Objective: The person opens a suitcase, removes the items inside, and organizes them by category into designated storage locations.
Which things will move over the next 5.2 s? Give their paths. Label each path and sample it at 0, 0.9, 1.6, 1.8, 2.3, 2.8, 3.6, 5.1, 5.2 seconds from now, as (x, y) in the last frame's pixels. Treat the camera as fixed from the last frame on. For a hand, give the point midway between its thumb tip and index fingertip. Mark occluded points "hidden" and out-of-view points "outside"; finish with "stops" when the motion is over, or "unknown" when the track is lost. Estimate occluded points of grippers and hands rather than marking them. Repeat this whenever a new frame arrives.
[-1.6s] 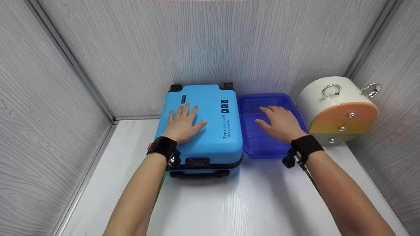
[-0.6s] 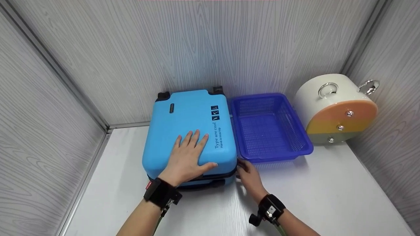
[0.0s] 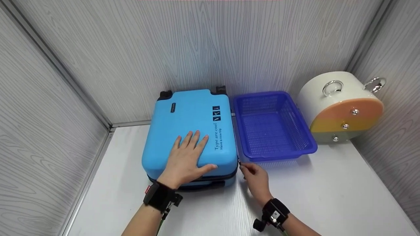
right hand: (238, 163) (241, 171) (236, 178) (231, 179) (214, 181) (192, 185) (202, 151) unknown

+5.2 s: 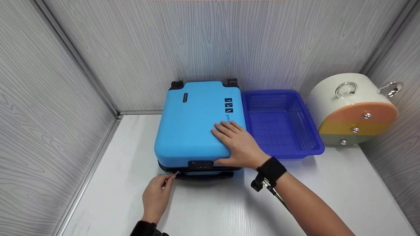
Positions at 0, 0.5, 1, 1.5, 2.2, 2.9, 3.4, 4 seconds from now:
light blue hard-shell suitcase: (202, 130) (202, 130) (201, 130) (201, 129) (201, 129) (195, 136) (184, 136) (189, 131)
left hand: (172, 174) (152, 165) (152, 145) (154, 136) (172, 118) (164, 136) (164, 152) (185, 148)

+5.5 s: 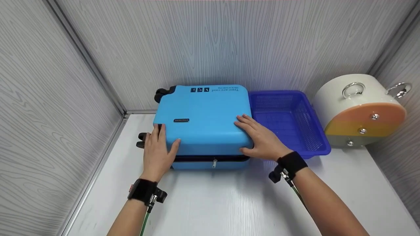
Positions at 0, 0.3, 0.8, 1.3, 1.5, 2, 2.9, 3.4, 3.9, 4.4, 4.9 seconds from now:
left hand: (168, 129) (185, 142) (214, 163) (211, 161) (209, 161) (192, 162) (151, 155) (147, 145) (161, 118) (186, 130) (185, 134)

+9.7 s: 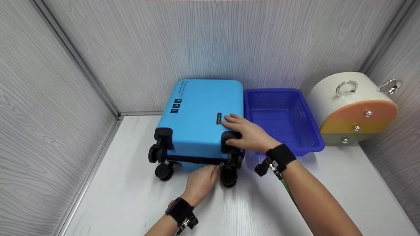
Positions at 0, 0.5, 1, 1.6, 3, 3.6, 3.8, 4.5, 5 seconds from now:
left hand: (213, 170) (189, 168) (167, 166) (154, 163) (142, 123) (188, 132) unknown

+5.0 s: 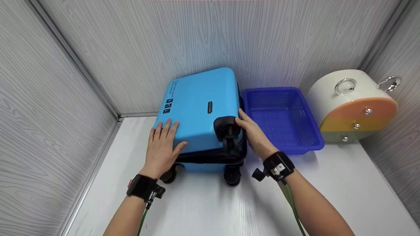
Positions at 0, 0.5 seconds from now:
right hand: (235, 110) (225, 96)

